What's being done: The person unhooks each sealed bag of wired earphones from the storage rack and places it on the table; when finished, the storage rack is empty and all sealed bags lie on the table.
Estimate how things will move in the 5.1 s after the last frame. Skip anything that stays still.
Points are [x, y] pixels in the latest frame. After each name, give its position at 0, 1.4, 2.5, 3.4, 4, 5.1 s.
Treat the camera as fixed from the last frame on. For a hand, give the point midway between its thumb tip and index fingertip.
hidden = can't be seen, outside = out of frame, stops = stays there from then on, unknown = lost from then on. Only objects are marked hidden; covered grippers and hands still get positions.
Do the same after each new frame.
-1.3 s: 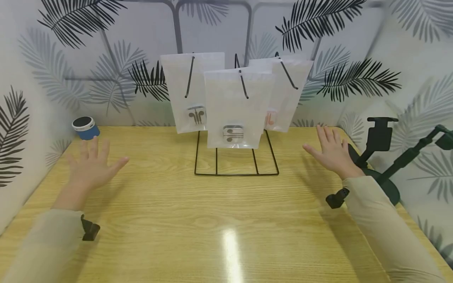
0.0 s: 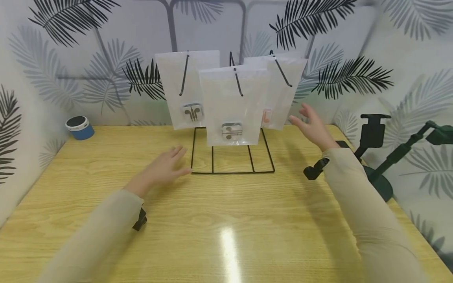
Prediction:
sealed bag of pink earphones: [276, 93] [274, 95] [285, 114] [295, 128] [312, 136] [325, 150]
right hand: [293, 111] [285, 108] [298, 123] [313, 139] [332, 145] [343, 148]

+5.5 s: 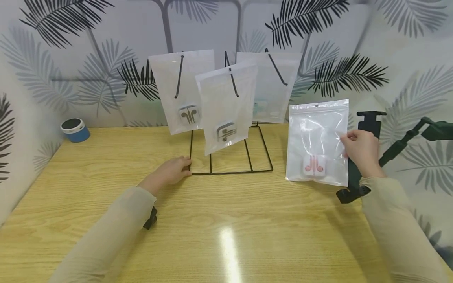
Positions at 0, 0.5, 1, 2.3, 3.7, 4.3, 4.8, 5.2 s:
sealed bag of pink earphones: [318, 143] [311, 144] [302, 147] [294, 152] [296, 155] stops
right hand: [335, 138] [327, 137] [316, 140] [308, 145] [297, 95] [284, 83] [280, 87] [280, 93]

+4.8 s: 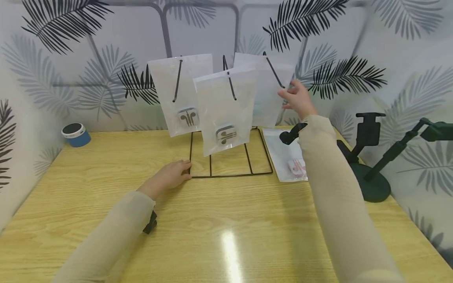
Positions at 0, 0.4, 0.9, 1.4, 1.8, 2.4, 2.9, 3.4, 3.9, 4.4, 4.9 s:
sealed bag of teal earphones: [266, 91] [268, 92] [271, 96] [273, 99] [275, 105] [279, 114] [284, 121] [289, 128] [293, 132] [303, 149] [314, 171]
right hand: [279, 90] [279, 95] [281, 98] [284, 101] [286, 105] [291, 114] [296, 121] [303, 127] [310, 132] [323, 148] [334, 164]

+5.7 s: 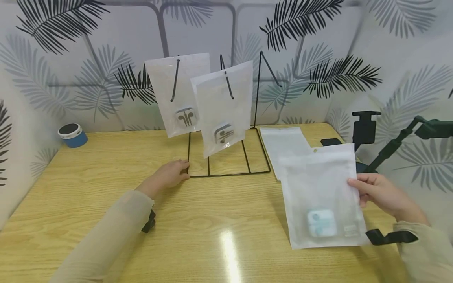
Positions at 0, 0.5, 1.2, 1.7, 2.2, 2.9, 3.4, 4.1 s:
sealed bag of teal earphones: [323, 197] [322, 215] [324, 225] [323, 227] stops
right hand: [337, 182] [333, 199] [337, 209] [336, 209] [337, 206] [296, 133] [248, 107] [245, 103]

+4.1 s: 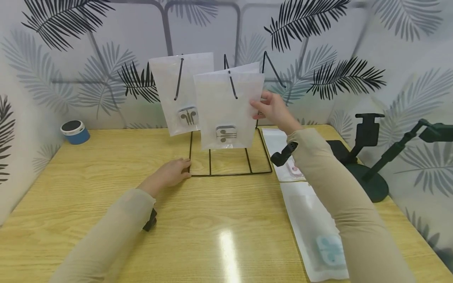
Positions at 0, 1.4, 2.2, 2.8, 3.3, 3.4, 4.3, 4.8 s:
sealed bag of dark earphones with sideways case: [229, 111] [231, 120] [235, 133] [238, 140] [244, 164] [244, 181] [251, 209] [254, 218]
right hand: [248, 103] [253, 113] [258, 124] [263, 130] [269, 151] [270, 165] [276, 186] [275, 193]

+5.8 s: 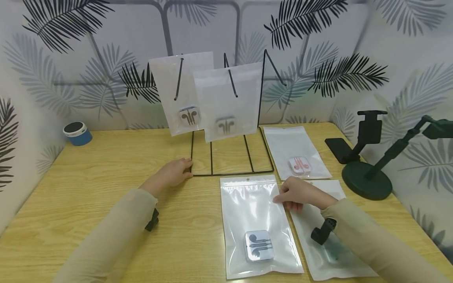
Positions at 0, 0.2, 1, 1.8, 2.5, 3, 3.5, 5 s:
sealed bag of dark earphones with upright case: [229, 102] [229, 102] [229, 102] [229, 102] [229, 102] [229, 102] [229, 102] [232, 115]
right hand: [277, 198] [278, 198] [273, 178] [255, 168] stops

